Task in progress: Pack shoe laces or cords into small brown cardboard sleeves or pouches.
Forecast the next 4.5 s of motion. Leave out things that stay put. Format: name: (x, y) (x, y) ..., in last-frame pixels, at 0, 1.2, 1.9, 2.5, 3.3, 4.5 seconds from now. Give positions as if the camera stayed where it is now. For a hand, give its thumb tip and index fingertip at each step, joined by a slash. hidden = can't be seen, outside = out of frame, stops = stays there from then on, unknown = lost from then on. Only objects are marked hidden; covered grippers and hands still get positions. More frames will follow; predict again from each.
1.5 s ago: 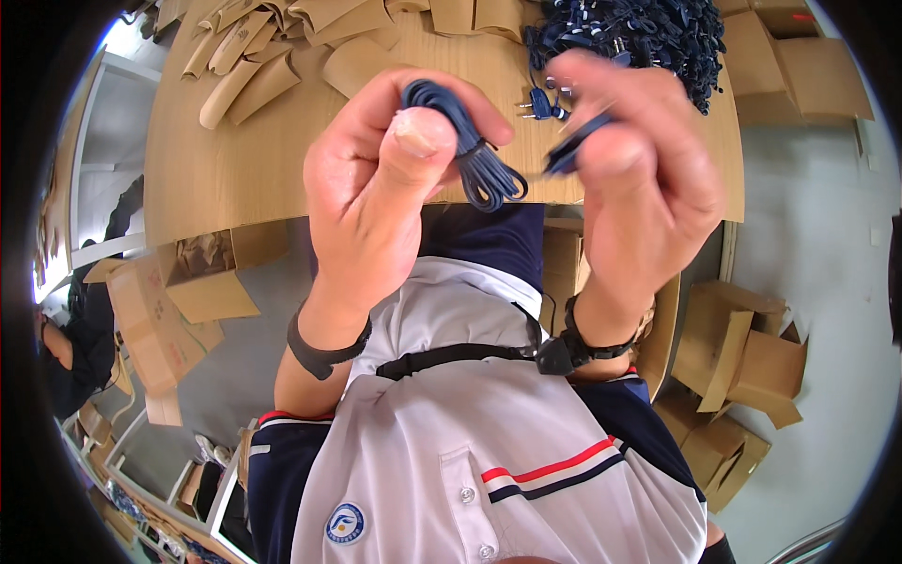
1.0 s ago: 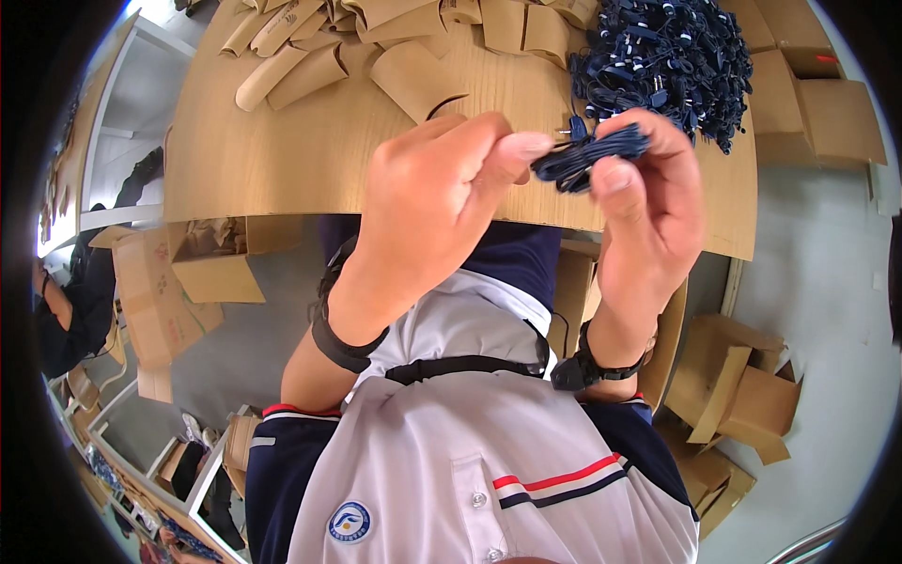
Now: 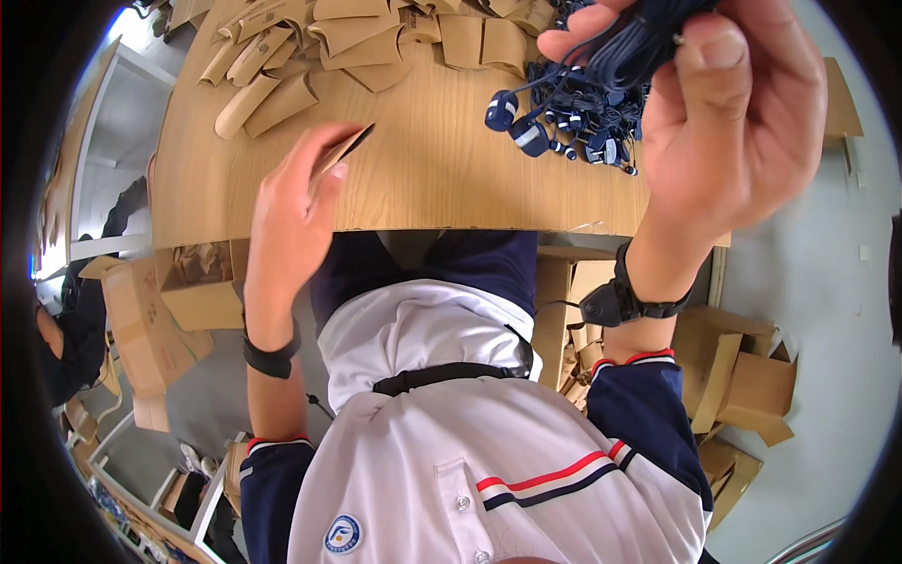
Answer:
coiled navy earphones: (634, 42) (445, 166) hidden hidden hidden hidden
brown cardboard sleeve: (338, 152) (440, 191) (434, 194) (564, 85) (545, 197) (570, 194)
left hand: (339, 167)/(350, 129) (506, 222)/(498, 185) (467, 225)/(471, 218) (520, 130)/(515, 72) (511, 207)/(467, 167) (486, 216)/(530, 170)

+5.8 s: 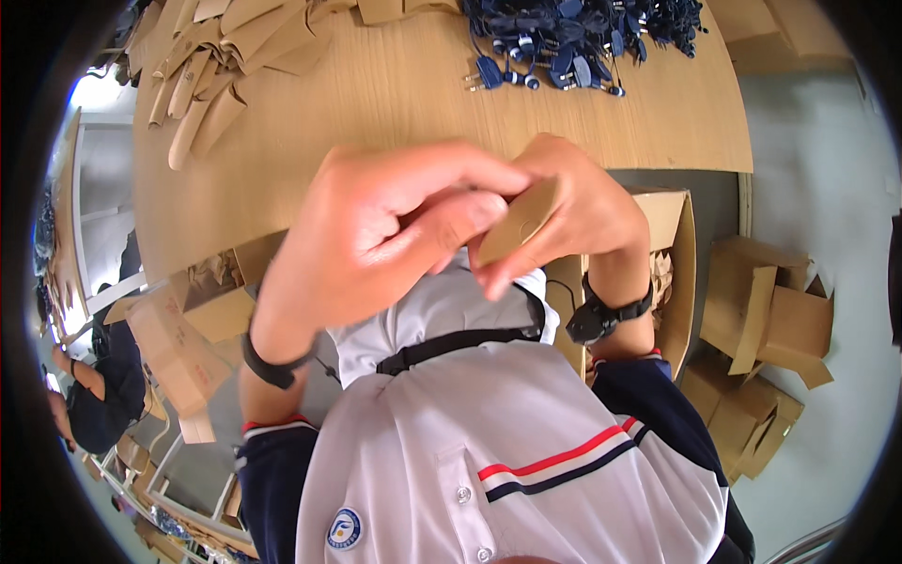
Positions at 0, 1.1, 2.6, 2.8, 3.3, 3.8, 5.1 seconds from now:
coiled navy earphones: hidden hidden (407, 105) (441, 129) (434, 129) (424, 27) (333, 171)
brown cardboard sleeve: (218, 123) (218, 123) (218, 123) (218, 123) (218, 123) (236, 139) (359, 194)
left hand: (488, 188)/(511, 176) (483, 190)/(468, 79) (382, 101)/(434, 89) (373, 136)/(406, 110) (377, 163)/(377, 120) (265, 171)/(248, 145) (426, 198)/(434, 159)
right hand: (478, 269)/(462, 216) (685, 298)/(695, 314) (554, 117)/(521, 48) (429, 159)/(421, 66) (424, 171)/(400, 108) (438, 16)/outside (379, 179)/(338, 141)

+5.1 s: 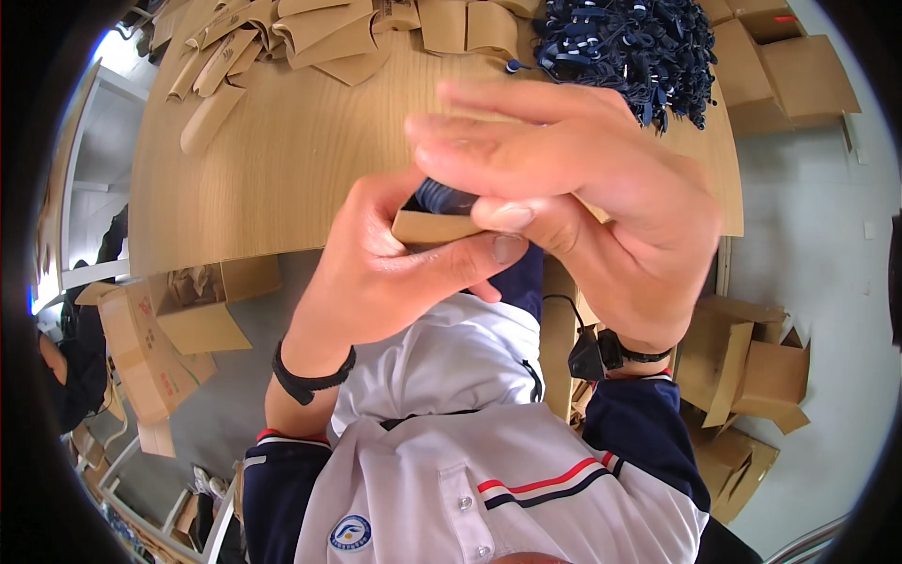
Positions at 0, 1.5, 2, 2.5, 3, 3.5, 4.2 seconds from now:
brown cardboard sleeve: (437, 226) (564, 113) (529, 193) (515, 193) (534, 185) (574, 177) (487, 187)
left hand: (513, 243)/(512, 205) (446, 147)/(446, 68) (466, 277)/(470, 238) (450, 200)/(428, 189) (499, 243)/(479, 115) (480, 217)/(469, 233) (450, 149)/(475, 139)
right hand: (491, 215)/(466, 163) (570, 165)/(583, 118) (503, 257)/(434, 149) (425, 225)/(440, 152) (473, 250)/(458, 188) (551, 189)/(549, 115) (484, 212)/(505, 176)

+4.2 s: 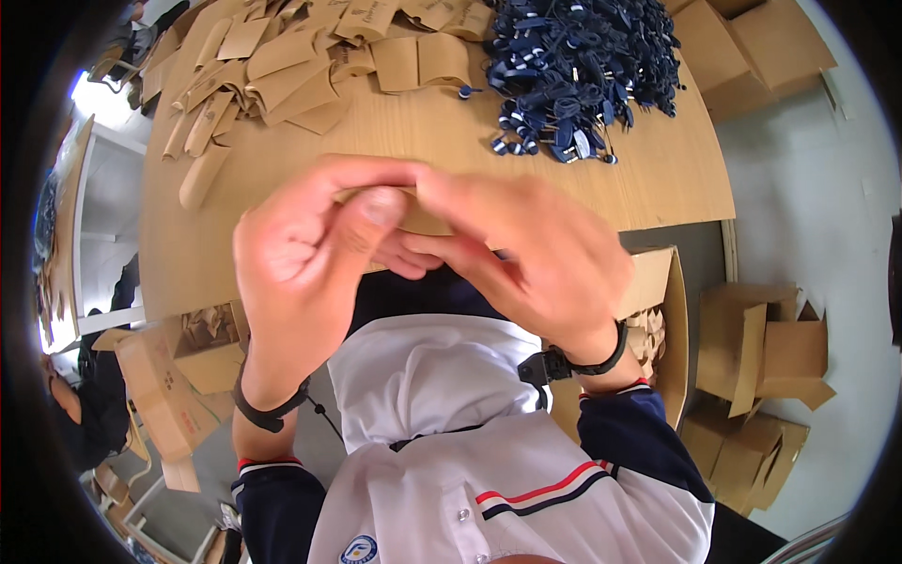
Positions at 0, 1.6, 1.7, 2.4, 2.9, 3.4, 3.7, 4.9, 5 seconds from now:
brown cardboard sleeve: (420, 214) (660, 268) (688, 275) hidden hidden hidden hidden hidden hidden
coiled navy earphones: hidden hidden hidden (537, 42) (446, 264) (399, 264) (455, 191) (657, 17) (635, 13)
brown cardboard sleeve: (321, 116) (321, 116) (321, 116) (321, 116) (321, 116) (321, 116) (321, 116) (424, 213) (443, 230)
left hand: (387, 187)/(414, 173) (609, 284)/(649, 184) (622, 260)/(642, 163) (564, 34)/(556, 7) (406, 218)/(392, 226) (401, 216)/(385, 241) (395, 177)/(374, 209) (453, 226)/(471, 179) (483, 241)/(489, 209)
right hand: (434, 235)/(438, 202) (678, 278)/(659, 237) (687, 269)/(690, 244) (631, 148)/(668, 95) (535, 182)/(488, 146) (399, 287)/(383, 195) (445, 204)/(459, 168) unknown

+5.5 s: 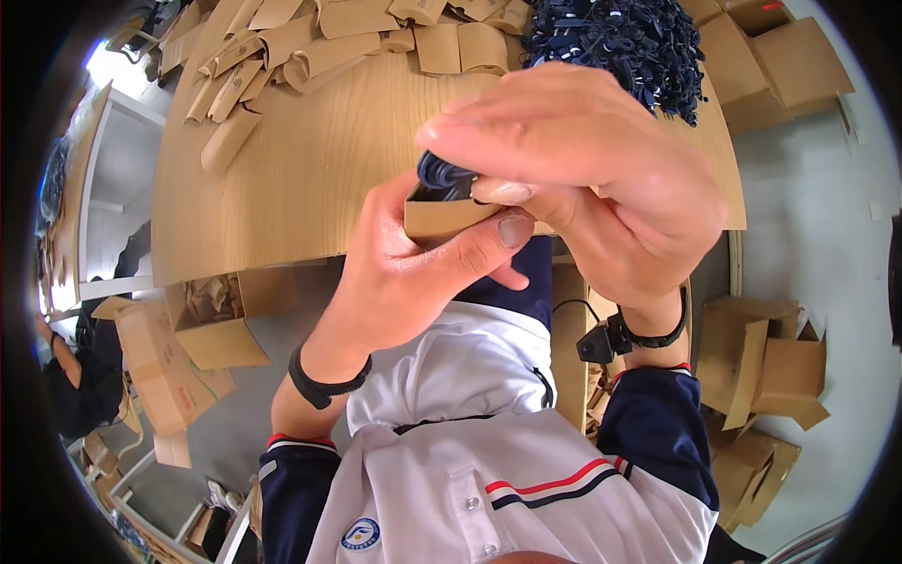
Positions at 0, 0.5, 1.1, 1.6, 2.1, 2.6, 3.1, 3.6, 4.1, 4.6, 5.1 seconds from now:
brown cardboard sleeve: (448, 216) (429, 218) (469, 122) (476, 103) (491, 204) (516, 186) (522, 146) (503, 214) (495, 179) (484, 137) (530, 315)
left hand: (520, 227)/(519, 197) (473, 235)/(481, 219) (404, 79)/(496, 75) (441, 205)/(417, 132) (455, 216)/(400, 168) (483, 168)/(477, 107) (511, 209)/(498, 191) (438, 246)/(495, 169) (510, 126)/(523, 117) (448, 136)/(461, 115) (552, 269)/(563, 275)
right hand: (525, 152)/(463, 121) (476, 219)/(436, 191) (460, 183)/(469, 139) (539, 215)/(554, 100) (479, 261)/(413, 222) (445, 209)/(458, 151) (477, 194)/(466, 125) (517, 172)/(510, 143) (535, 160)/(528, 135) (512, 186)/(515, 134) (541, 380)/(490, 324)

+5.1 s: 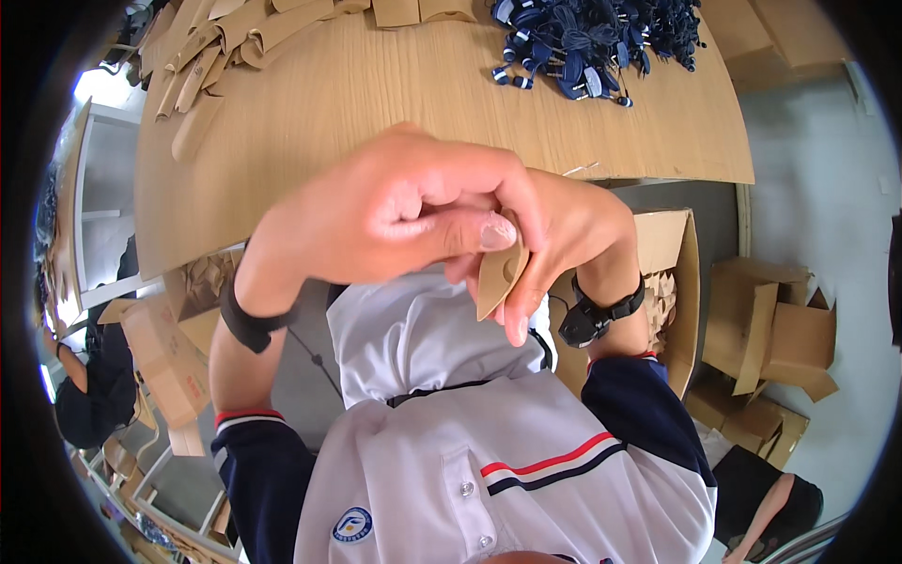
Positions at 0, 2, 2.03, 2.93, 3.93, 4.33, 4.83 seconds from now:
coiled navy earphones: hidden (593, 36) (599, 27) (472, 114) (466, 94) (428, 48) outside
brown cardboard sleeve: (197, 127) (197, 127) (197, 127) (197, 127) (197, 127) (216, 115) (295, 123)
left hand: (513, 213)/(531, 221) (439, 147)/(437, 106) (439, 143)/(436, 98) (446, 99)/(468, 86) (400, 173)/(396, 150) (212, 164)/(218, 119) (282, 142)/(299, 98)
right hand: (517, 345)/(460, 283) (605, 33)/(607, 14) (607, 34)/(610, 13) (549, 135)/(549, 106) (457, 92)/(453, 65) (438, 40)/outside outside

